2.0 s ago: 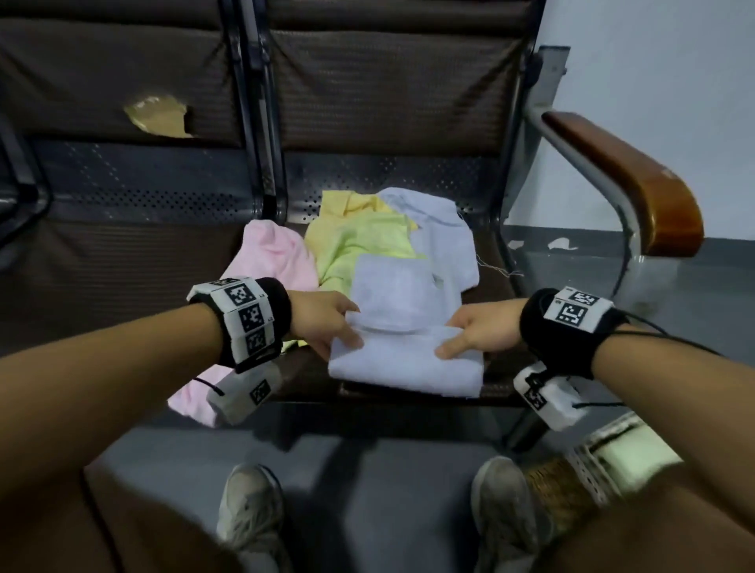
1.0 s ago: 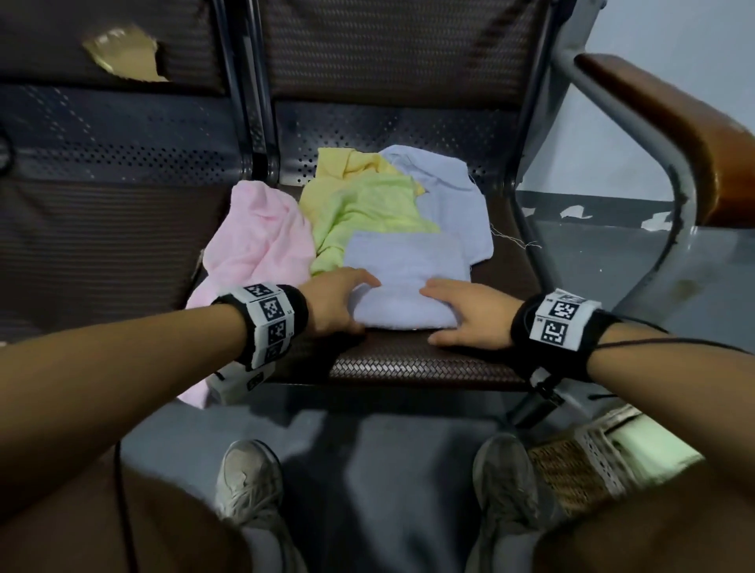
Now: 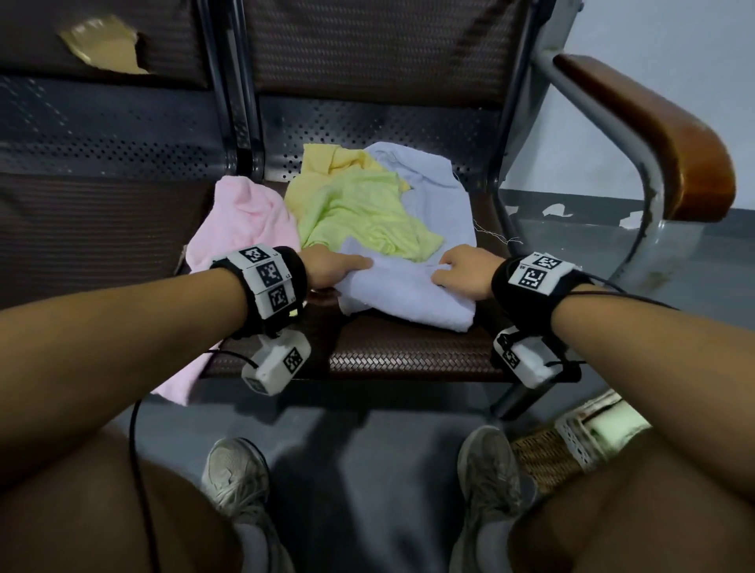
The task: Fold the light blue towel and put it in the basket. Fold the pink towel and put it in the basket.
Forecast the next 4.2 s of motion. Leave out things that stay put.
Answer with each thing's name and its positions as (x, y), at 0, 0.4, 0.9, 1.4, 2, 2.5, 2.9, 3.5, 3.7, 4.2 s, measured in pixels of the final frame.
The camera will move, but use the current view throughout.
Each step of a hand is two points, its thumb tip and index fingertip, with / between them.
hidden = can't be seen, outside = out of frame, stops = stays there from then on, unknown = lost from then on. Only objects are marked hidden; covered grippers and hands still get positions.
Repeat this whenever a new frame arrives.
light blue towel: (405, 289) (403, 269) (484, 288) outside (708, 499) (738, 532) hidden hidden hidden hidden
pink towel: (236, 234) (236, 234) (236, 234) (236, 234) (236, 234) (236, 234) (236, 234) (237, 242) (261, 265) (347, 231)
left hand: (372, 259)/(347, 273) (413, 207)/(403, 195) (476, 311)/(475, 276) (706, 448)/(674, 431) (686, 480)/(655, 461) (612, 326)/(609, 336) (334, 259)/(336, 262) (230, 270)/(226, 285) (273, 208)/(289, 232) (296, 158)/(297, 188)
right hand: (432, 274)/(448, 286) (390, 242)/(397, 207) (507, 220)/(493, 218) outside (706, 464)/(717, 474) (622, 352)/(610, 357) (360, 256)/(353, 258) (280, 290)/(274, 257) (287, 265)/(278, 253) (392, 172)/(405, 174)

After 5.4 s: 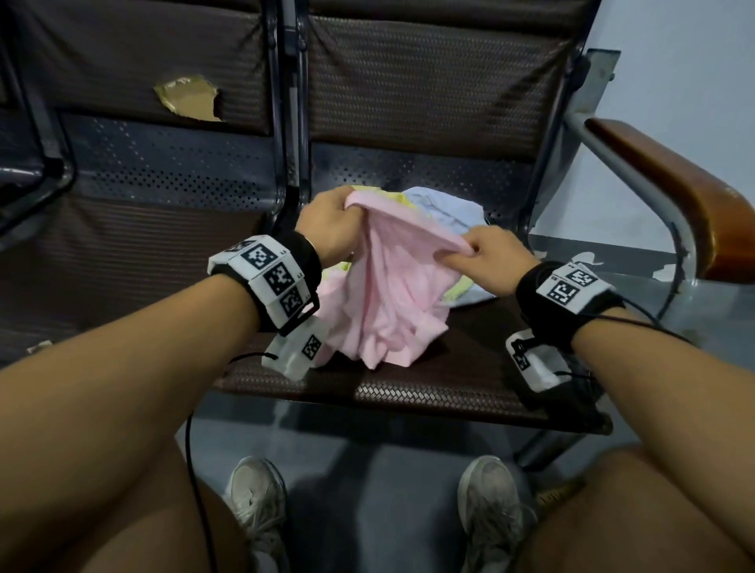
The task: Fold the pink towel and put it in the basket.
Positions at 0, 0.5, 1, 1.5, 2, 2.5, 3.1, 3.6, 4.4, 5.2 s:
pink towel: (389, 281) (397, 261) (392, 258) (393, 261) (380, 281) (387, 275) (394, 270) (399, 279) (413, 233) (435, 239)
left hand: (353, 206)/(373, 215) (354, 189)/(353, 201) (339, 191)/(346, 187) (377, 199)/(386, 200) (287, 194)/(295, 193) (293, 212)/(307, 214) (306, 216)/(318, 205) (322, 247)/(319, 229) (282, 52)/(284, 98) (410, 137)/(406, 99)
right hand: (438, 259)/(465, 271) (451, 238)/(468, 253) (452, 222)/(425, 197) (428, 246)/(433, 265) (446, 295)/(464, 305) (447, 266)/(473, 272) (496, 219)/(511, 253) (510, 241)/(496, 252) (525, 106)/(535, 154) (497, 138)/(449, 122)

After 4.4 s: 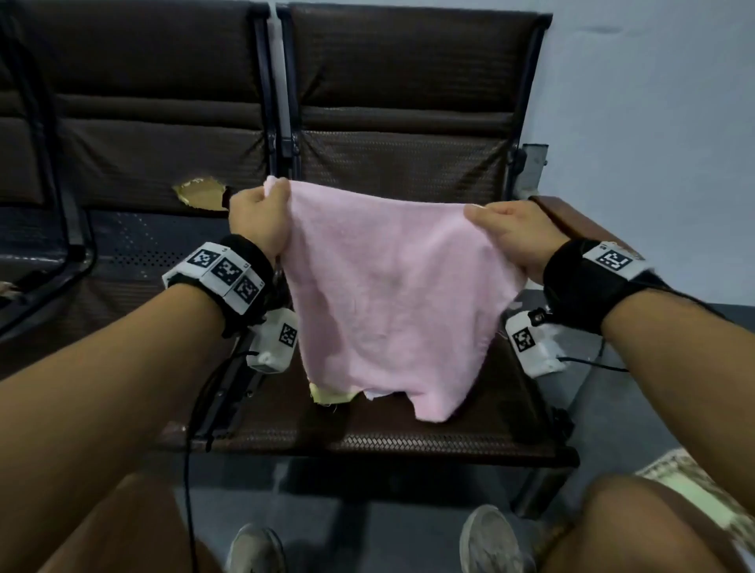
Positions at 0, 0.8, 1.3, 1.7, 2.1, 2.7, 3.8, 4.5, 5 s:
pink towel: (395, 295) (418, 301) (424, 266) (418, 290) (414, 397) (405, 369) (413, 385) (402, 364) (643, 440)
left hand: (284, 178)/(286, 207) (380, 234)/(377, 205) (397, 166)/(385, 189) (377, 283)/(381, 277) (371, 389)/(372, 392) (380, 343)/(378, 335) (372, 360)/(352, 387) (401, 319)/(397, 303) (603, 453)/(601, 439)
right hand: (462, 207)/(476, 238) (440, 235)/(407, 224) (479, 172)/(478, 193) (453, 280)/(453, 283) (454, 397)/(461, 401) (420, 347)/(422, 341) (447, 366)/(451, 371) (412, 332)/(411, 326) (683, 403)/(668, 398)

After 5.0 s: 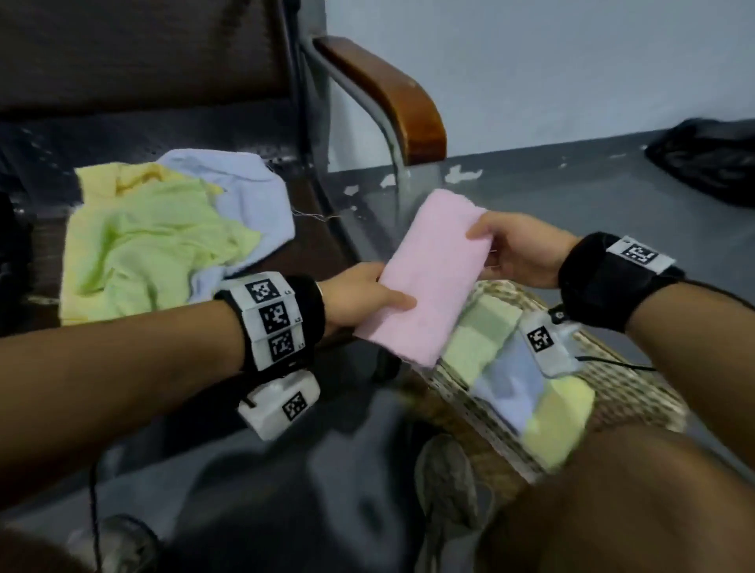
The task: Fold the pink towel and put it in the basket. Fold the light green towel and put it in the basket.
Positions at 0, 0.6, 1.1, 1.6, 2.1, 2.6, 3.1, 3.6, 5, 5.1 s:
pink towel: (429, 278) (574, 416) (577, 417) hidden hidden hidden hidden hidden hidden hidden
light green towel: (159, 246) (159, 246) (159, 246) (159, 246) (194, 240) (181, 228) (199, 261) (215, 265) (229, 264) (233, 268)
left hand: (410, 303)/(411, 291) (545, 414)/(524, 407) (530, 351)/(525, 360) (275, 248)/(277, 257) (161, 313)/(135, 281) (142, 224)/(116, 240) (127, 202)/(82, 211) (99, 193)/(127, 200) (118, 182)/(115, 198) (128, 181)/(140, 195)
right hand: (468, 232)/(458, 232) (590, 396)/(586, 395) (551, 333)/(548, 336) (284, 233)/(278, 241) (214, 277)/(209, 270) (169, 250)/(164, 253) (133, 191)/(136, 187) (142, 169)/(178, 215) (163, 261)/(195, 270) (136, 258)/(193, 261)

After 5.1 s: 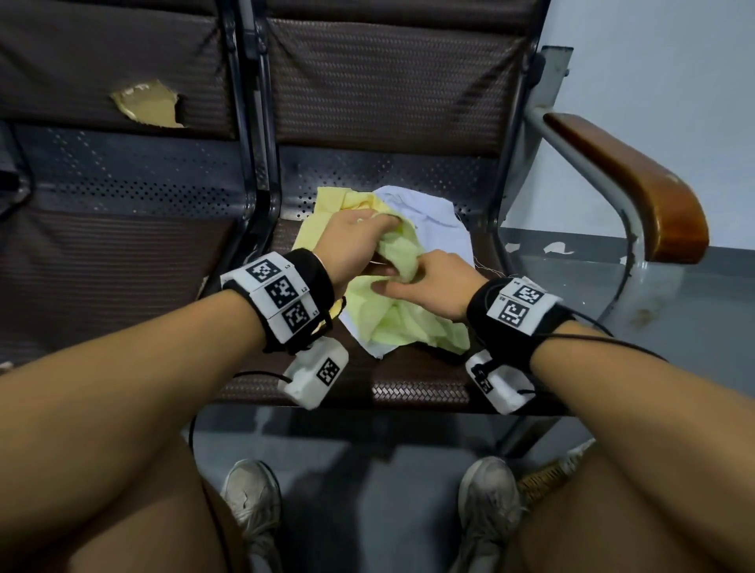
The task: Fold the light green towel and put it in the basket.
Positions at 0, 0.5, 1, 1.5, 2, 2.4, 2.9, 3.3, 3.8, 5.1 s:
light green towel: (399, 295) (401, 275) (395, 265) (387, 270) (387, 256) (388, 263) (393, 257) (409, 268) (407, 268) (422, 138)
left hand: (394, 221)/(397, 233) (332, 221)/(342, 216) (316, 220)/(334, 208) (274, 213)/(295, 187) (259, 220)/(287, 200) (255, 227)/(276, 224) (293, 183)/(303, 214) (322, 206)/(317, 207) (402, 205)/(401, 229) (381, 29)/(390, 17)
right hand: (376, 281)/(404, 291) (409, 258)/(442, 273) (440, 224)/(445, 251) (417, 277)/(451, 296) (449, 248)/(452, 252) (458, 252)/(471, 256) (498, 241)/(482, 245) (474, 205)/(480, 240) (436, 215)/(425, 223) (493, 30)/(479, 32)

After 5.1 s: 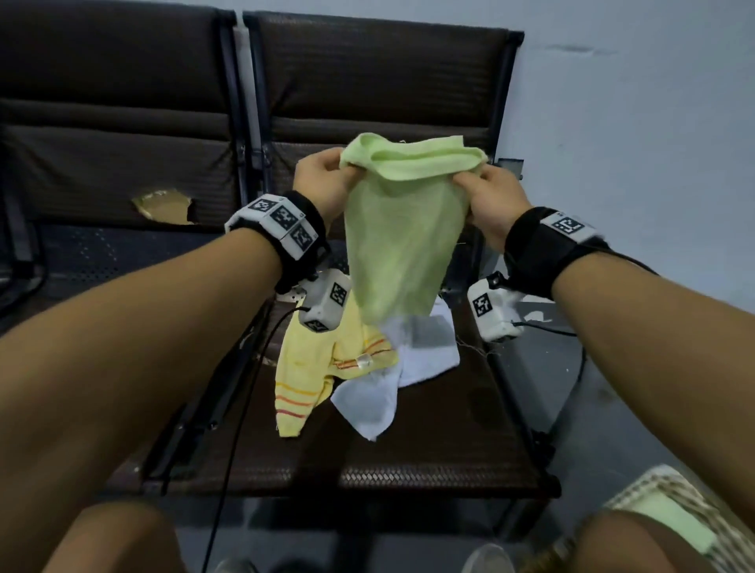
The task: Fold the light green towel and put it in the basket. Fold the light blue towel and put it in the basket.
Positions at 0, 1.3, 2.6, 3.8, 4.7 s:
light green towel: (405, 225) (399, 392) (409, 389) (686, 554) (675, 567)
left hand: (363, 172)/(370, 164) (374, 369)/(374, 362) (388, 358)/(369, 361) (674, 564)/(658, 536) (644, 536)/(646, 518)
right hand: (449, 173)/(439, 174) (414, 366)/(413, 351) (448, 387)/(455, 390) (706, 517)/(699, 513) (665, 488)/(672, 485)

